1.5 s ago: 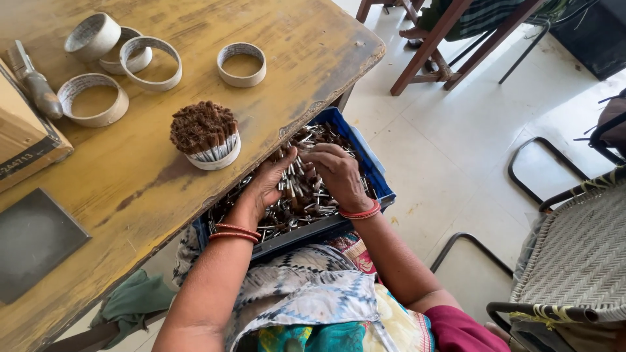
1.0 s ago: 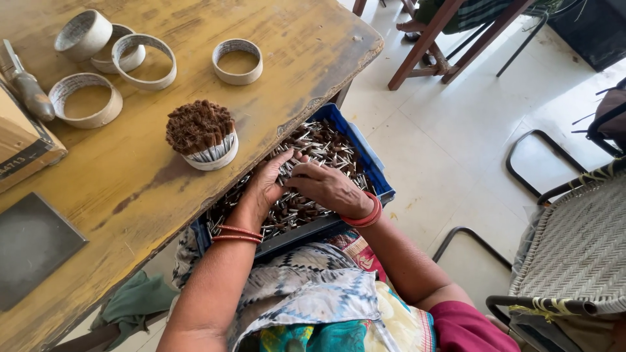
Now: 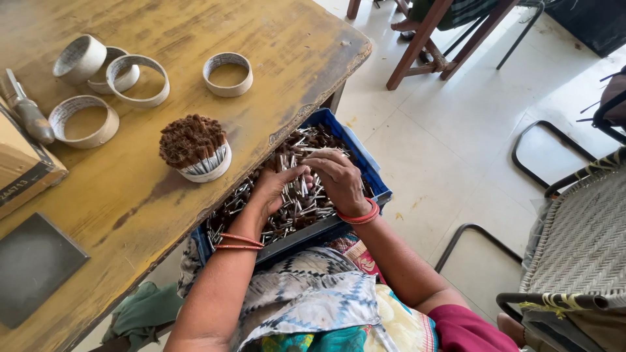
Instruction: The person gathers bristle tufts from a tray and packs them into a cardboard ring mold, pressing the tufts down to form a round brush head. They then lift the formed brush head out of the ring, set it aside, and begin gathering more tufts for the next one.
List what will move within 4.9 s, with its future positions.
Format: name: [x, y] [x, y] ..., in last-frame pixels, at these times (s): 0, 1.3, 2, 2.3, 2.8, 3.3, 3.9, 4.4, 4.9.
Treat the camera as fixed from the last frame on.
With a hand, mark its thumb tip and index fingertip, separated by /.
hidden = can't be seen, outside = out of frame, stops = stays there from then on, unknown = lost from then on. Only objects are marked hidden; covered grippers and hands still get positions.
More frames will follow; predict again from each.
left hand: [303, 167]/[302, 160] [312, 183]/[314, 173] [302, 166]/[301, 159] [293, 160]/[293, 151] [290, 159]/[296, 160] [297, 161]/[302, 160] [305, 170]/[303, 162] [307, 178]/[305, 166] [311, 182]/[309, 170]
right hand: [309, 170]/[304, 162] [295, 199]/[290, 152] [311, 171]/[307, 164] [294, 193]/[289, 163] [299, 200]/[285, 189] [291, 199]/[289, 173] [309, 178]/[304, 170] [302, 180]/[301, 168] [294, 190]/[296, 146]

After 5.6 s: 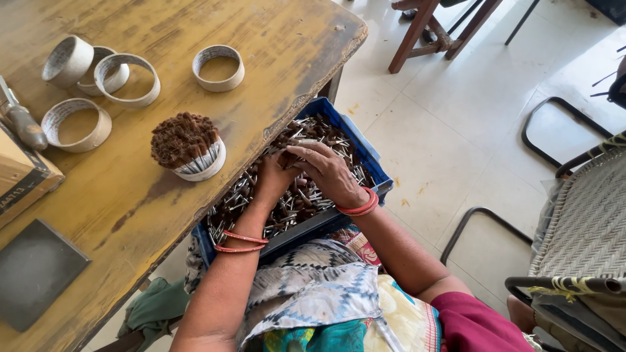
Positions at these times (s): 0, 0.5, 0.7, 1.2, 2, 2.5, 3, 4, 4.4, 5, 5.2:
bunch of brown bristle tufts with metal ferrules: [284, 158] [283, 165] [279, 166] [292, 167] [288, 162] [289, 165] [296, 166] [290, 162] [289, 153] [285, 160] [287, 160]
left hand: [303, 166]/[303, 153] [285, 149]/[288, 143] [284, 150]/[288, 146] [310, 175]/[312, 162] [296, 157]/[299, 149] [306, 178]/[307, 159] [310, 174]/[303, 146] [298, 166]/[300, 153] [299, 156]/[295, 143] [297, 168]/[300, 159] [300, 170]/[303, 160]
right hand: [299, 168]/[289, 152] [304, 174]/[287, 165] [296, 178]/[289, 171] [299, 159]/[296, 145] [303, 160]/[301, 149] [292, 195]/[279, 149] [305, 153]/[302, 147] [296, 175]/[291, 157] [313, 159]/[302, 137] [292, 188]/[284, 164] [296, 177]/[288, 166]

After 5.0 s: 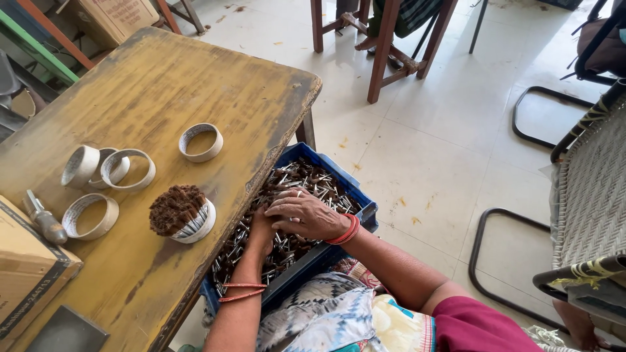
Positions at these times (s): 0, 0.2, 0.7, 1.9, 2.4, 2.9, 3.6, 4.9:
bunch of brown bristle tufts with metal ferrules: [269, 207] [271, 206] [267, 206] [270, 207] [276, 214] [275, 210] [262, 203] [115, 235]
left hand: [285, 211]/[287, 202] [288, 212]/[290, 202] [273, 202]/[269, 191] [278, 201]/[278, 191] [291, 215]/[287, 193] [291, 212]/[287, 199] [276, 197]/[277, 189] [140, 227]/[139, 219]
right hand: [276, 232]/[264, 212] [279, 220]/[269, 212] [279, 206]/[274, 194] [278, 206]/[277, 201] [276, 241]/[259, 198] [276, 233]/[261, 204] [276, 215]/[274, 199] [165, 208]/[158, 202]

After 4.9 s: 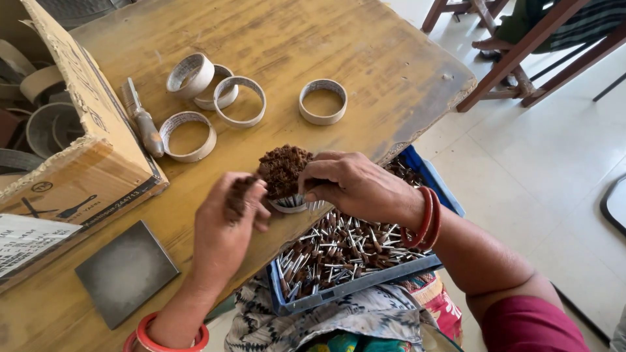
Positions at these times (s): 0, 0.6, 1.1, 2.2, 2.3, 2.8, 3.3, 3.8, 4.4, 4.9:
bunch of brown bristle tufts with metal ferrules: [242, 194] [248, 159] [232, 161] hidden hidden hidden hidden hidden hidden hidden
cardboard ring packed with brown bristle tufts: [288, 178] [288, 178] [288, 178] [291, 159] [292, 160] [294, 167] [293, 174] [297, 169] [297, 176] [297, 176]
left hand: [268, 196]/[266, 185] [264, 152]/[269, 160] [253, 156]/[255, 152] [311, 196]/[264, 118] [313, 195]/[266, 117] [313, 199]/[273, 124] [312, 201]/[265, 127] [311, 206]/[274, 130] [361, 261]/[365, 220] [391, 271]/[376, 219]
right hand: [308, 194]/[302, 183] [298, 187]/[290, 175] [287, 185]/[280, 119] [313, 173]/[299, 176] [307, 175]/[296, 173] [314, 181]/[295, 180] [285, 221]/[277, 133] [339, 187]/[338, 131] [434, 237]/[431, 198] [450, 242]/[440, 213]

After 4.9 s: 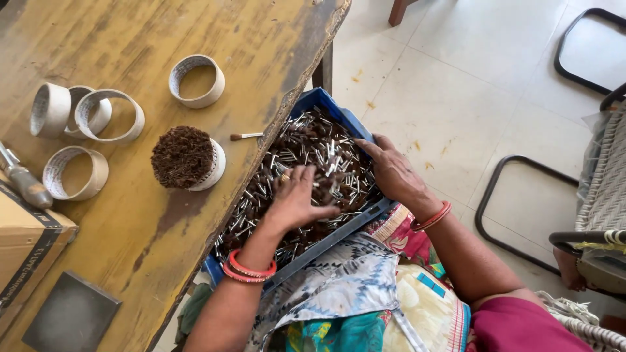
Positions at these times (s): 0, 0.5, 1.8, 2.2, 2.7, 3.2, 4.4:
left hand: [336, 208]/[309, 166] [320, 196]/[306, 184] [308, 177]/[301, 162] [299, 171]/[284, 160] [281, 161]/[294, 163] [296, 176]/[294, 168] [274, 161]/[288, 159]
right hand: [375, 160]/[355, 137] [383, 160]/[362, 140] [299, 167]/[295, 161] [295, 182]/[289, 167] [298, 177]/[290, 171] [300, 192]/[286, 188] [294, 183]/[281, 174]

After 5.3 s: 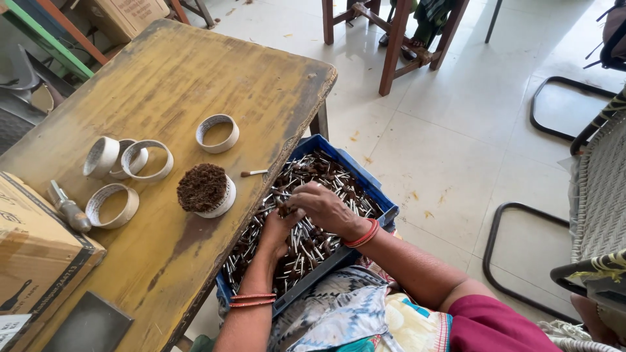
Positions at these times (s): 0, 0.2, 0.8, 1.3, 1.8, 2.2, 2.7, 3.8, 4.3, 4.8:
left hand: [302, 211]/[302, 207] [283, 197]/[297, 198] [278, 201]/[285, 201] [288, 198]/[299, 200] [304, 209]/[303, 206] [297, 206]/[297, 203] [293, 204]/[297, 202] [275, 194]/[292, 197] [297, 209]/[297, 200] [290, 202]/[293, 196]
right hand: [300, 209]/[290, 203] [297, 210]/[291, 198] [293, 244]/[274, 222] [291, 226]/[287, 216] [299, 211]/[290, 203] [293, 214]/[288, 203] [301, 213]/[293, 206] [295, 220]/[285, 210] [295, 223]/[283, 201] [293, 211]/[289, 196]

